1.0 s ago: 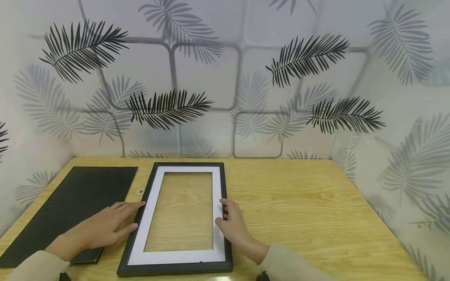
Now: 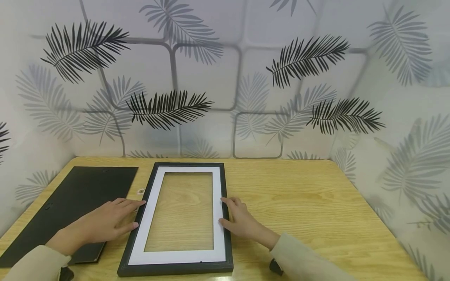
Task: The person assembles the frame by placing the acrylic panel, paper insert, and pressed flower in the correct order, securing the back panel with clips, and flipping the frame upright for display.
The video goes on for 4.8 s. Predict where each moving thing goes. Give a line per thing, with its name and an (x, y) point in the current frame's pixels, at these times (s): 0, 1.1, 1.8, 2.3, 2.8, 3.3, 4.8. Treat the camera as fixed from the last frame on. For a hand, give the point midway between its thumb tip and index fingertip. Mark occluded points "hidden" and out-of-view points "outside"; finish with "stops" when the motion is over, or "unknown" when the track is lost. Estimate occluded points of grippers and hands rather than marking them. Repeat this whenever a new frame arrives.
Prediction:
white pressed flower with dark center: hidden (134, 208) (134, 208) (134, 208) (134, 208) (132, 208) (136, 196)
left hand: (151, 207) (141, 201) (144, 199) (145, 198) (146, 196) (144, 196) (147, 189)

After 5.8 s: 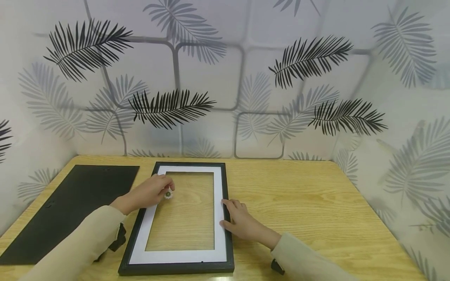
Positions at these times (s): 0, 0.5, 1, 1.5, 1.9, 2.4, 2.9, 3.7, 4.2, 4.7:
left hand: (177, 186) (179, 183) (176, 181) (159, 174) (150, 178) (152, 182) stops

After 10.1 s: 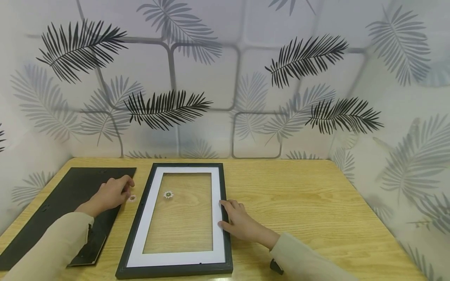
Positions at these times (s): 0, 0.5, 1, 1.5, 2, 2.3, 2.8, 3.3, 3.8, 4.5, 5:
pale pink pressed flower: (132, 198) (132, 198) (132, 198) (132, 198) (132, 199) (132, 199) (130, 193) (133, 189) (145, 186) (169, 191) (183, 192)
left hand: (141, 185) (142, 186) (144, 186) (143, 186) (144, 186) (145, 187) (142, 181) (144, 177) (154, 175) (178, 181) (191, 181)

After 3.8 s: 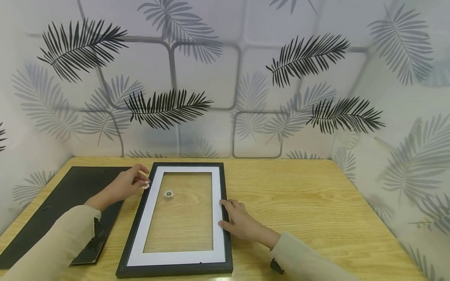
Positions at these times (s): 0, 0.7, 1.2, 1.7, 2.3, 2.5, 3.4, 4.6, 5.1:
pale pink pressed flower: (146, 185) (170, 191) (183, 192) (188, 192) stops
left hand: (154, 174) (178, 181) (191, 181) (196, 181) (192, 177) (189, 177) (147, 175) (85, 192) (80, 194)

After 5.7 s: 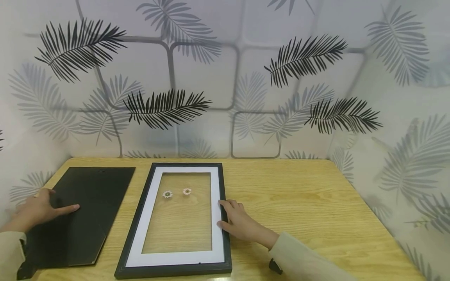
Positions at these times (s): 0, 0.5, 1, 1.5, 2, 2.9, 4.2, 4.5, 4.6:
black back panel: (75, 212) (74, 212) (74, 213) (73, 214) (73, 211) (73, 207) (92, 188) (115, 192) (117, 193)
left hand: (77, 195) (78, 196) (74, 193) (71, 191) (74, 190) (70, 188) (87, 167) (109, 171) (111, 171)

